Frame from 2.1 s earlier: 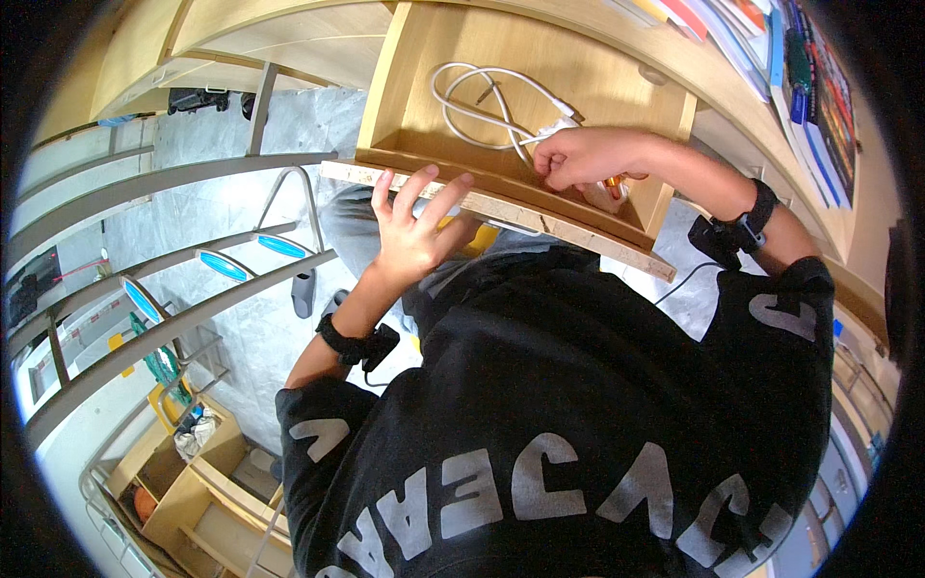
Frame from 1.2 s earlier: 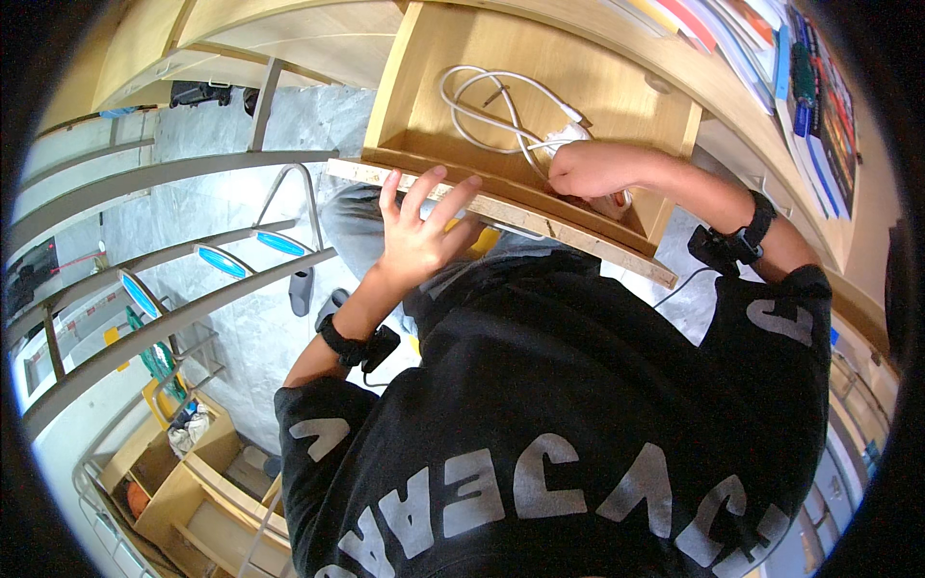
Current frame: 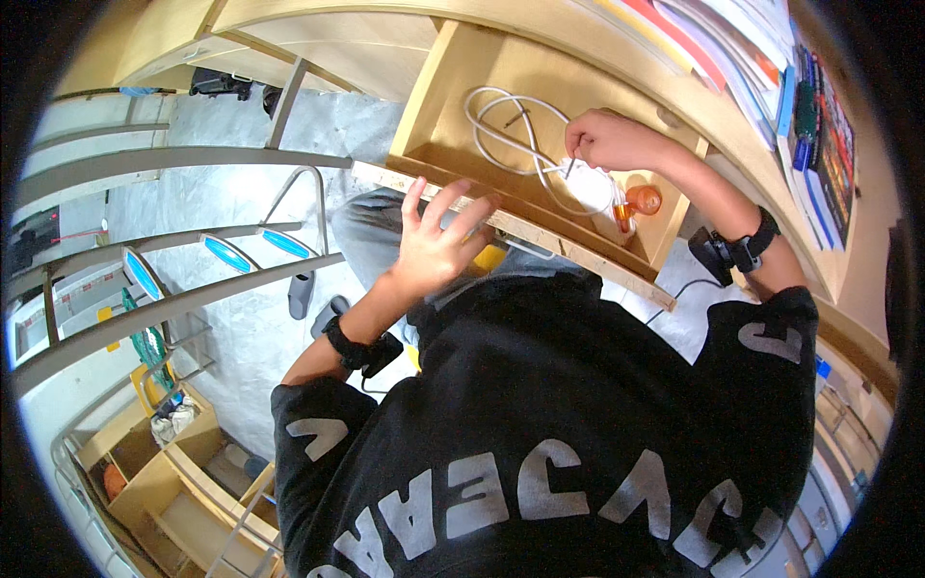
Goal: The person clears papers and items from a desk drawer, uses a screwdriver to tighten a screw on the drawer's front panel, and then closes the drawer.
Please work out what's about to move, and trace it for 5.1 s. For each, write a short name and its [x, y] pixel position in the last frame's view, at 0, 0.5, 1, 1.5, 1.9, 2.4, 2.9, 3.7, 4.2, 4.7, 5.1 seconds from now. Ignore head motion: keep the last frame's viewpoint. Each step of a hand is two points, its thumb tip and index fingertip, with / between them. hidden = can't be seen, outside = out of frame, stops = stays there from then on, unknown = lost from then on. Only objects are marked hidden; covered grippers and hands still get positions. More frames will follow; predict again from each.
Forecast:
silver metal drawer handle: [520, 247] [512, 252] [380, 109] [373, 72] [400, 96] [403, 108] [399, 122] [413, 108] [417, 104] [408, 106] [408, 108]
small metal screw: [516, 117] [508, 118] hidden hidden hidden [379, 55] stops
small metal screw: [569, 168] hidden hidden hidden hidden hidden [442, 30] [439, 37] [449, 31] [460, 26] hidden
left hand: [481, 242]/[478, 236] [470, 249]/[470, 241] [379, 147]/[386, 127] [360, 76]/[384, 48] [386, 65]/[395, 41] [379, 67]/[399, 52] [371, 75]/[390, 65] [383, 69]/[398, 60] [387, 70]/[401, 59] [375, 74]/[383, 61] [378, 74]/[386, 61]
right hand: [583, 147]/[580, 155] [522, 107]/[522, 101] [521, 106]/[510, 105] [475, 39]/[457, 53] [409, 27]/[396, 34] [407, 39]/[398, 45] [412, 53]/[411, 46] [411, 56]/[409, 44] [407, 49]/[419, 52] [416, 44]/[418, 38] [407, 39]/[429, 42]

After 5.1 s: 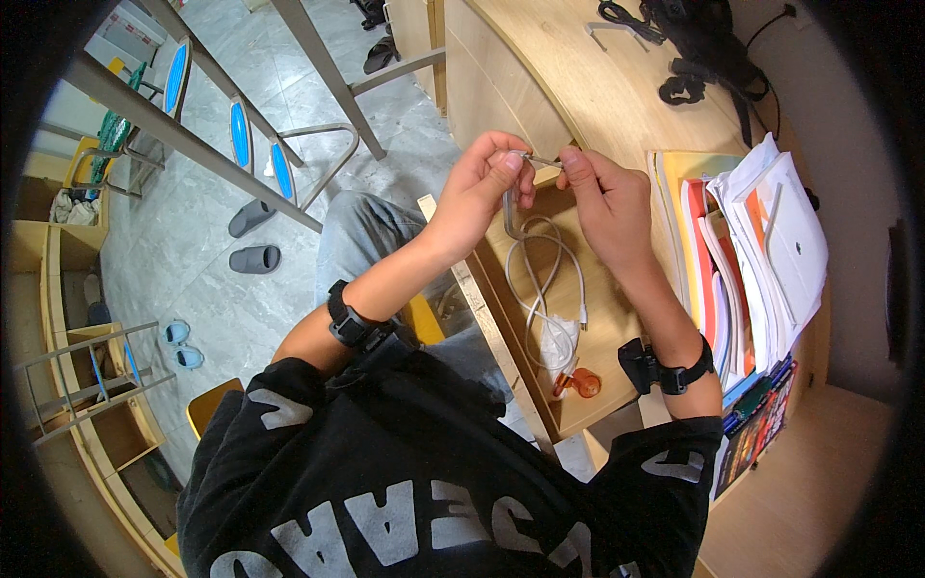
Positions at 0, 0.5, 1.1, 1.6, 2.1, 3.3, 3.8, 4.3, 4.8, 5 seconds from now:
silver metal drawer handle: [509, 198] [504, 199] [505, 199] [506, 200] [504, 201] [508, 200] [553, 183] [519, 160] [502, 150] [506, 161]
small metal screw: [546, 162] [541, 160] [542, 159] [542, 160] [542, 160] [546, 161] [594, 141] [473, 127] [480, 148] [483, 156]
small metal screw: hidden hidden hidden hidden [596, 190] hidden hidden [576, 170] [579, 154] [537, 184]
left hand: [519, 155]/[529, 149] [516, 155]/[527, 150] [517, 156]/[528, 149] [518, 156]/[529, 151] [518, 156]/[528, 151] [521, 157]/[534, 153] [555, 198]/[564, 179] [541, 184]/[549, 167] [519, 176]/[533, 158] [533, 191]/[547, 177]
right hand: [563, 157]/[568, 170] [558, 165]/[567, 170] [561, 164]/[569, 169] [563, 162]/[568, 172] [562, 164]/[571, 175] [564, 161]/[567, 173] [617, 129]/[605, 163] [585, 183]/[562, 161] [579, 166]/[571, 150] [544, 184]/[540, 172]

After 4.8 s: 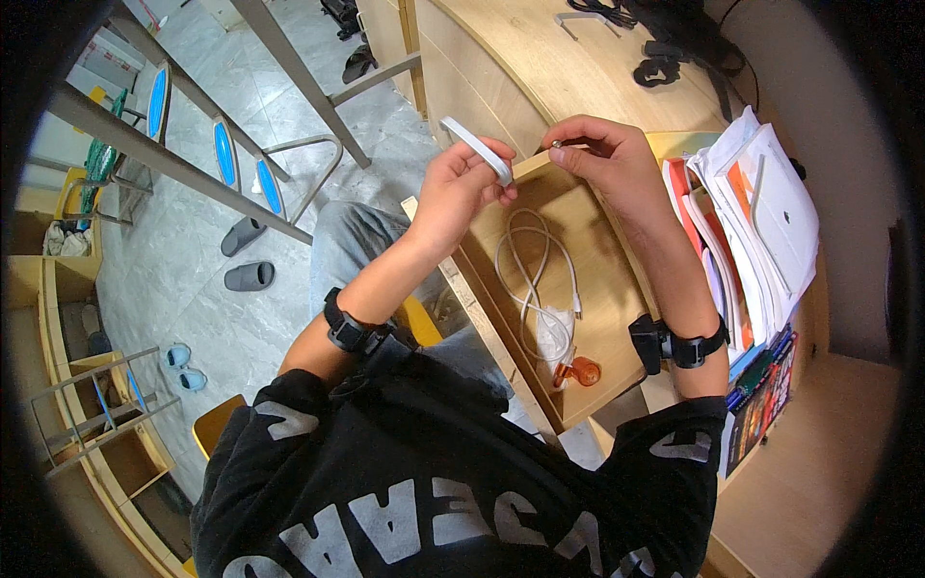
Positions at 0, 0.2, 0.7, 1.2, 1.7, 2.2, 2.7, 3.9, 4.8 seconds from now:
silver metal drawer handle: [480, 147] [485, 157] [492, 178] [520, 175] [518, 146] [506, 207] [480, 203] stops
small metal screw: [459, 147] [462, 155] [472, 147] [483, 138] [562, 111] [564, 243] hidden [485, 265] [484, 264]
small metal screw: [556, 144] [517, 178] [532, 173] [548, 168] [534, 173] [561, 152] [521, 162] [522, 162] [511, 165]
left hand: [499, 172]/[512, 153] [514, 185]/[527, 170] [519, 183]/[538, 232] [534, 226]/[545, 248] [478, 145]/[495, 142] [492, 165]/[512, 148] [494, 159]/[510, 160] stops
right hand: [557, 156]/[548, 141] [524, 176]/[518, 165] [525, 196]/[516, 187] [539, 185]/[536, 186] [532, 179]/[525, 165] [548, 165]/[548, 157] [539, 161]/[531, 153] [534, 167]/[535, 157] [534, 173]/[530, 164]

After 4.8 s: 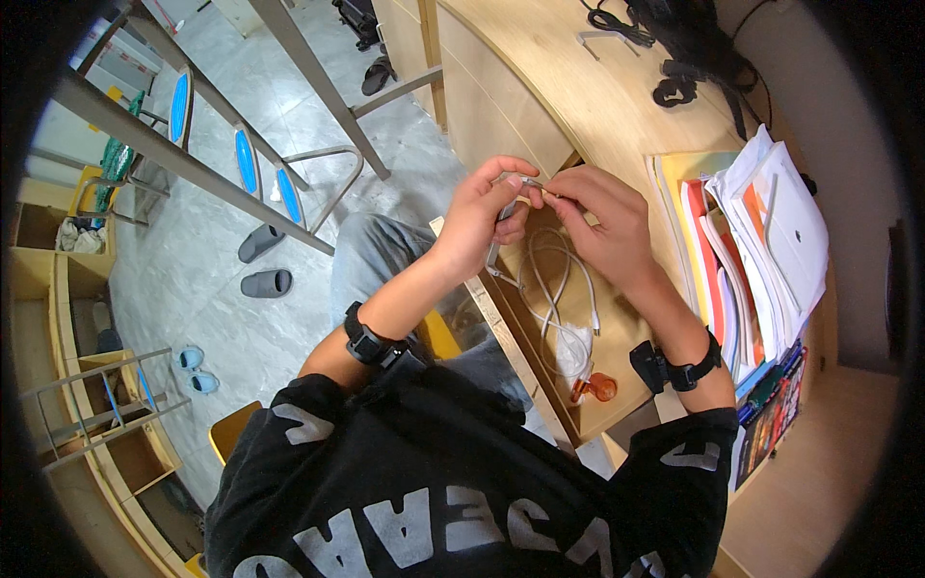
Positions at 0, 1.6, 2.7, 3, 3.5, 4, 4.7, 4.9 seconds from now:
right hand: [559, 192]/[556, 184] [556, 189]/[570, 182] [558, 194]/[568, 196] [554, 197]/[568, 199] [552, 192]/[562, 190] [552, 199]/[559, 189] [548, 200]/[563, 202] [545, 201]/[562, 203]

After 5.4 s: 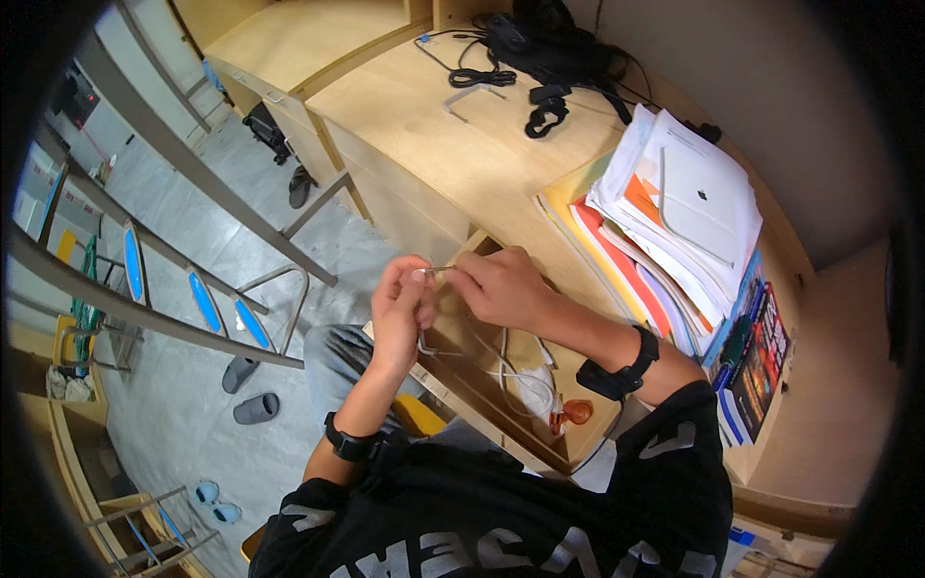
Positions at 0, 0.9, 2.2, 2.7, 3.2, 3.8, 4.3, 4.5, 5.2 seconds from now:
silver metal drawer handle: [422, 312] [498, 139] hidden hidden hidden hidden hidden hidden hidden
small metal screw: [441, 269] [515, 155] hidden hidden hidden hidden hidden hidden hidden
green-handled screwdriver: [734, 342] [734, 342] hidden hidden [623, 503] [588, 463] [586, 460] [586, 459] [594, 470]
left hand: [421, 269]/[426, 265] [390, 260]/[406, 239] [484, 353]/[488, 348] [490, 347]/[493, 345] [577, 373]/[576, 363] [626, 447]/[615, 445] [627, 448]/[616, 445] [624, 448]/[613, 446] [610, 478]/[600, 467]
right hand: [454, 275]/[469, 276] [511, 170]/[491, 181] [729, 331]/[751, 329] [764, 432]/[789, 420] [654, 516]/[659, 501] [610, 479]/[611, 469] [608, 477]/[609, 467] [607, 475]/[608, 466] [620, 482]/[618, 475]

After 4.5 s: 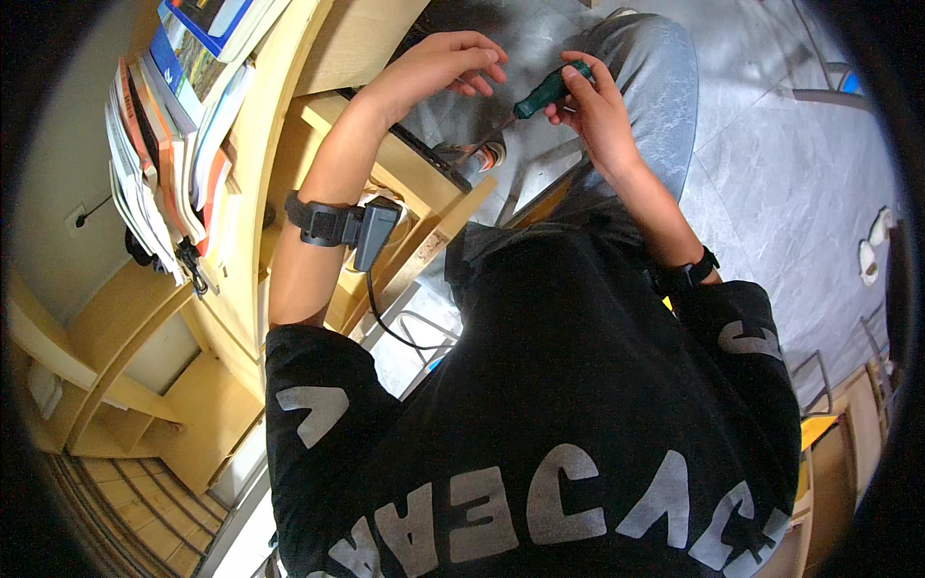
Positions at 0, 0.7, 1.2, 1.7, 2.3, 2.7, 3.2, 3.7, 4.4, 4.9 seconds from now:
left hand: [495, 54]/[505, 61] [539, 89]/[542, 86] [551, 99]/[554, 108] [556, 70]/[558, 93] [554, 113]/[555, 97] [561, 81]/[578, 82] [562, 99]/[569, 76] [549, 104]/[564, 94] [551, 102]/[571, 86] [555, 87]/[556, 74]
right hand: [569, 68]/[560, 57] [561, 64]/[560, 56] [553, 73]/[538, 53] [570, 72]/[556, 61] [581, 60]/[584, 75] [587, 75]/[561, 52] [581, 51]/[580, 70] [588, 77]/[577, 62] [583, 80]/[568, 60] [573, 57]/[581, 51]

